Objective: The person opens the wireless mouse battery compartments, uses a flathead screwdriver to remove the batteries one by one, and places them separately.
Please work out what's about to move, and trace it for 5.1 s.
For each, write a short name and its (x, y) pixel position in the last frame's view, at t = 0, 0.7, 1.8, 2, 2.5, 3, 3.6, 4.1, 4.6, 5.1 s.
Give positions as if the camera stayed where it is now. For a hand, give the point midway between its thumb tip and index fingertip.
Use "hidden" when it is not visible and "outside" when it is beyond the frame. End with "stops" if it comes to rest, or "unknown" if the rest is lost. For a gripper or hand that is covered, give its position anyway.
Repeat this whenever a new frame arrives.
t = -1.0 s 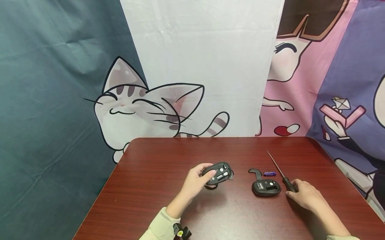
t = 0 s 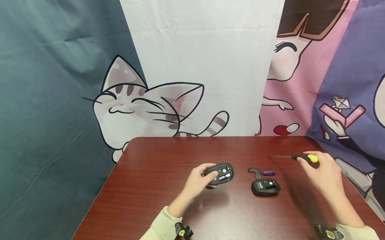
black and yellow screwdriver: (294, 157) (303, 152) (291, 164) (285, 166) (274, 169) (268, 174) (258, 178) (279, 166) (281, 166) (281, 170)
right hand: (304, 158) (325, 151) (318, 161) (308, 162) (294, 168) (288, 177) (267, 182) (298, 163) (301, 162) (299, 166)

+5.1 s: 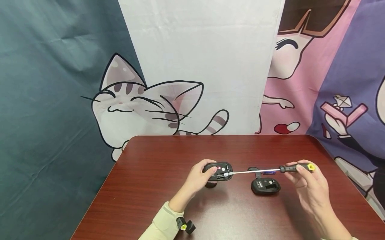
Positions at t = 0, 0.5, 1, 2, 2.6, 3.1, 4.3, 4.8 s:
black and yellow screwdriver: (281, 169) (281, 174) (282, 170) (273, 166) (290, 166) (294, 170) (291, 181) (292, 182)
right hand: (299, 166) (297, 168) (300, 165) (295, 166) (305, 171) (306, 174) (297, 186) (296, 182)

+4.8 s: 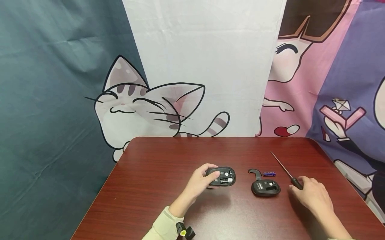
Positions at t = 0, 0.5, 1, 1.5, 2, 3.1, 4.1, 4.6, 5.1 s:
black wireless mouse: (221, 177) (222, 176) (224, 177) (225, 178) (225, 178) (225, 180) (222, 177) (221, 178) (226, 187)
black and white battery: (226, 180) (227, 180) (230, 181) (231, 182) (231, 182) (232, 184) (239, 178) (244, 171) (241, 168)
left hand: (219, 172) (219, 172) (221, 172) (221, 174) (222, 174) (223, 175) (220, 173) (218, 175) (223, 184)
right hand: (296, 183) (277, 176) (261, 179) (249, 182) (241, 184) (237, 186) (245, 180) (250, 173) (246, 170)

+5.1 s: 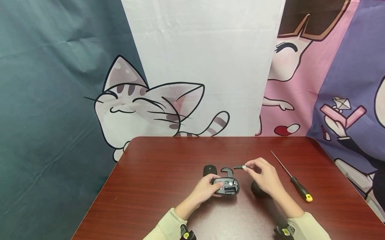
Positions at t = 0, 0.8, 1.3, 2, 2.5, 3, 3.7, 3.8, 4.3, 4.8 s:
black wireless mouse: (226, 186) (230, 189) (232, 191) (237, 191) (238, 188) (233, 191) stops
black and white battery: (240, 167) (239, 172) (241, 174) stops
left hand: (223, 183) (228, 187) (229, 187) (231, 187) (231, 185) (221, 177) (206, 178) unknown
right hand: (246, 169) (244, 172) (246, 174) (246, 178) (246, 177) (240, 171) (220, 173) (217, 175) (212, 180) (212, 177)

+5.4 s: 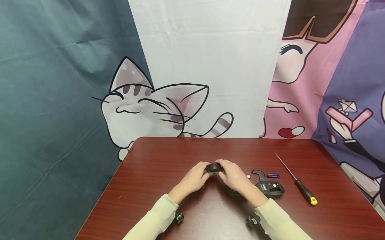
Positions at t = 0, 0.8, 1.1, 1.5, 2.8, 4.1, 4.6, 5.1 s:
black wireless mouse: (214, 168) (219, 166) (221, 168) (222, 169) (224, 177) (229, 180) (226, 183) (227, 183)
black curved battery cover: hidden (220, 155) (223, 156) (223, 157) (226, 166) (230, 169) (228, 172) (229, 172)
left hand: (211, 170) (216, 164) (220, 167) (220, 168) (223, 174) (227, 176) (223, 173) (223, 172)
right hand: (216, 168) (223, 160) (227, 161) (230, 159) (248, 165) (233, 174) (229, 177) (230, 176)

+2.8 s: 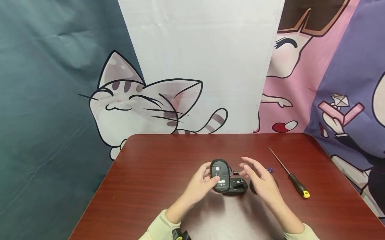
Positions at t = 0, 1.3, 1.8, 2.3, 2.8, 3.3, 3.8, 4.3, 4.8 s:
right hand: (243, 163) (228, 171) (225, 175) (225, 174) (226, 173) (227, 172) (228, 172) (226, 170) (223, 172)

